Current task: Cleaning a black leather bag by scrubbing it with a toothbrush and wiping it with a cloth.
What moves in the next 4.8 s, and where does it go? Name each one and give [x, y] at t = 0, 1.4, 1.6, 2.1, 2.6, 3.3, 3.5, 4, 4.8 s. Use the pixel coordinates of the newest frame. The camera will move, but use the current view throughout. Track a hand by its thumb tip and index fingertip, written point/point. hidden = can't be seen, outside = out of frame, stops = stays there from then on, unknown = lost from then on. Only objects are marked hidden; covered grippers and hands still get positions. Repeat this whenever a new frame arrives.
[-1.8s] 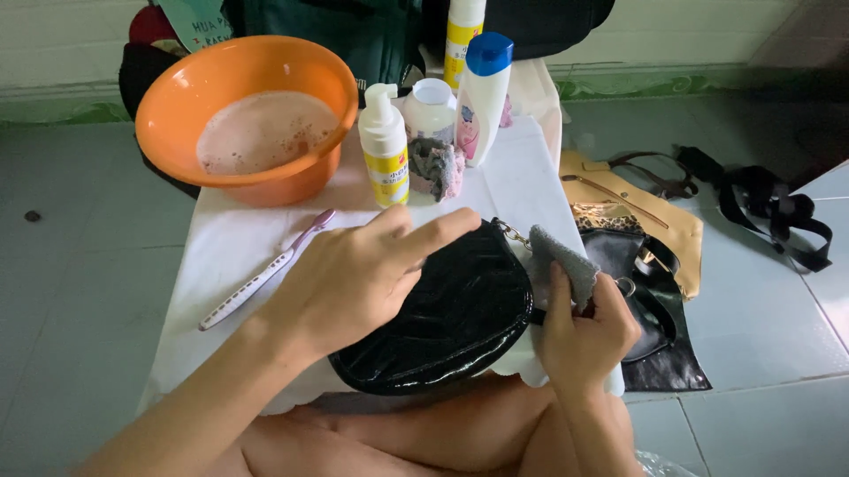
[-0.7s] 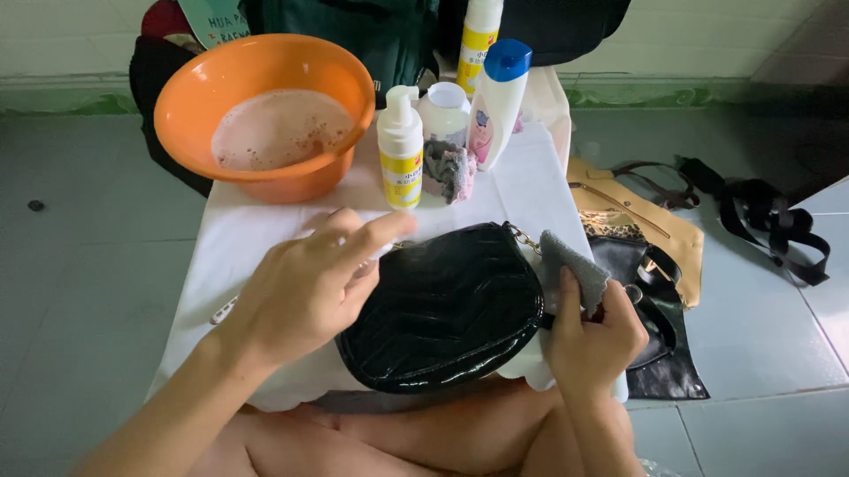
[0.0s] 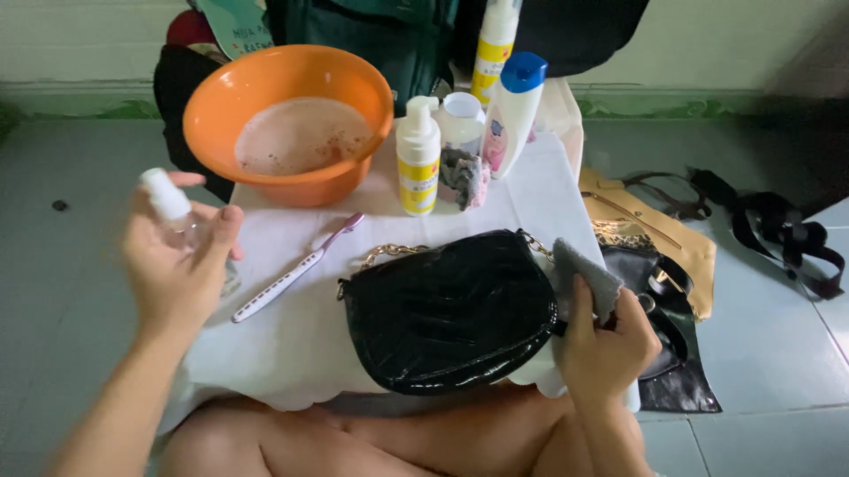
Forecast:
small clear spray bottle: [190, 236] [246, 234] stops
grey and pink wiping cloth: [588, 276] [586, 278] [586, 274] [586, 277] [557, 270] [493, 320] [466, 328] [384, 352] [473, 262]
left hand: [239, 219]/[202, 186] [276, 271]/[258, 225] [254, 268]/[241, 232] [278, 297]/[209, 236] [408, 411]/[334, 276] [412, 398]/[342, 280] [414, 400]/[342, 281] [393, 379]/[343, 279] [416, 396]/[343, 280]
right hand: [584, 284]/[588, 306] [583, 283]/[588, 293] [583, 282]/[591, 290] [585, 284]/[593, 289] [567, 291]/[561, 262] [497, 379]/[483, 308] [465, 387]/[460, 318] [389, 404]/[381, 343] [482, 310]/[479, 251]

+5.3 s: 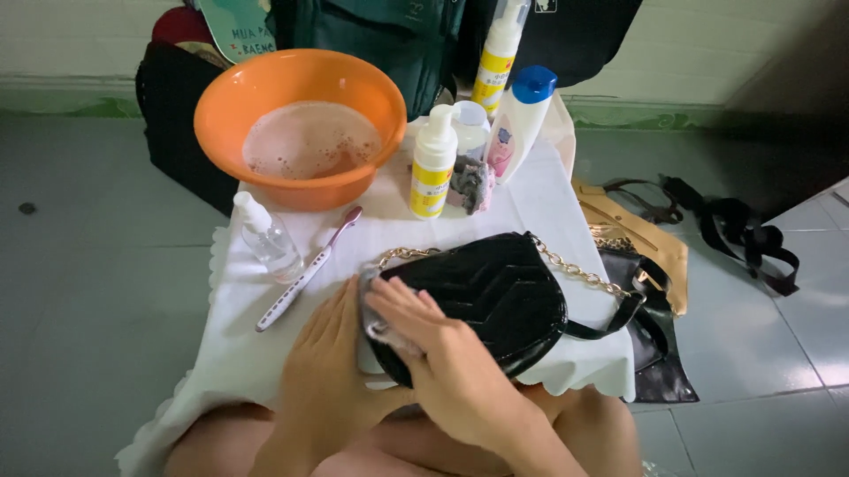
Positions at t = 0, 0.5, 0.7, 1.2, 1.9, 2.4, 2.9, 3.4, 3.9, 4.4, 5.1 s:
grey and pink wiping cloth: [375, 313] [569, 253] [518, 284] [554, 253] [389, 369] [604, 267] [420, 364] [610, 275] [415, 362] [495, 315] [454, 377]
left hand: [422, 377]/[367, 286] [432, 394]/[364, 278] [434, 390]/[360, 279] [433, 396]/[366, 281] [408, 366]/[359, 282] [434, 387]/[362, 281] [385, 367]/[359, 281] [436, 386]/[366, 282] [413, 383]/[361, 283] [432, 388]/[363, 283] [431, 383]/[361, 283]
right hand: [409, 355]/[366, 298] [573, 276]/[552, 240] [532, 331]/[510, 275] [577, 247]/[557, 224] [416, 402]/[374, 366] [621, 306]/[597, 269] [419, 413]/[409, 355] [611, 291]/[603, 254] [425, 410]/[398, 356] [510, 296]/[531, 256] [479, 390]/[454, 355]

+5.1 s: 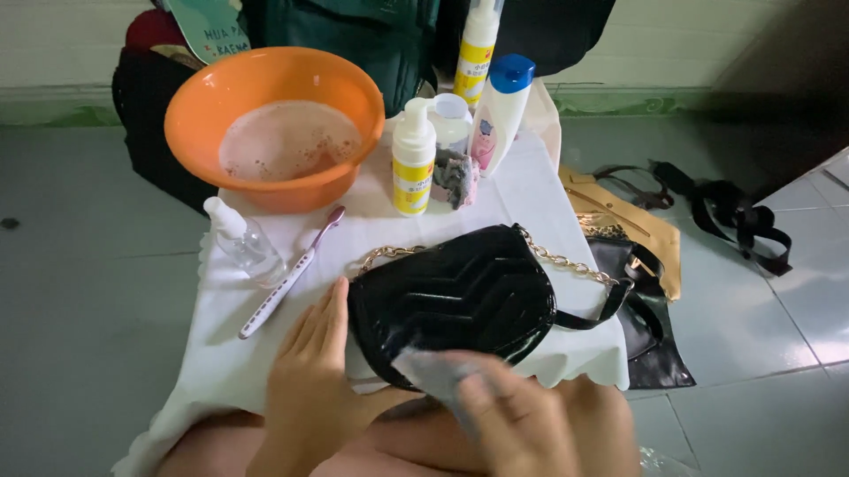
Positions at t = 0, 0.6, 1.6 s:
grey and pink wiping cloth: [440, 378] [413, 366] [442, 329]
left hand: [418, 385]/[342, 287] [377, 371]/[343, 291] [420, 388]/[342, 283]
right hand: [467, 390]/[440, 355] [397, 413]/[384, 372] [482, 316]/[454, 300]

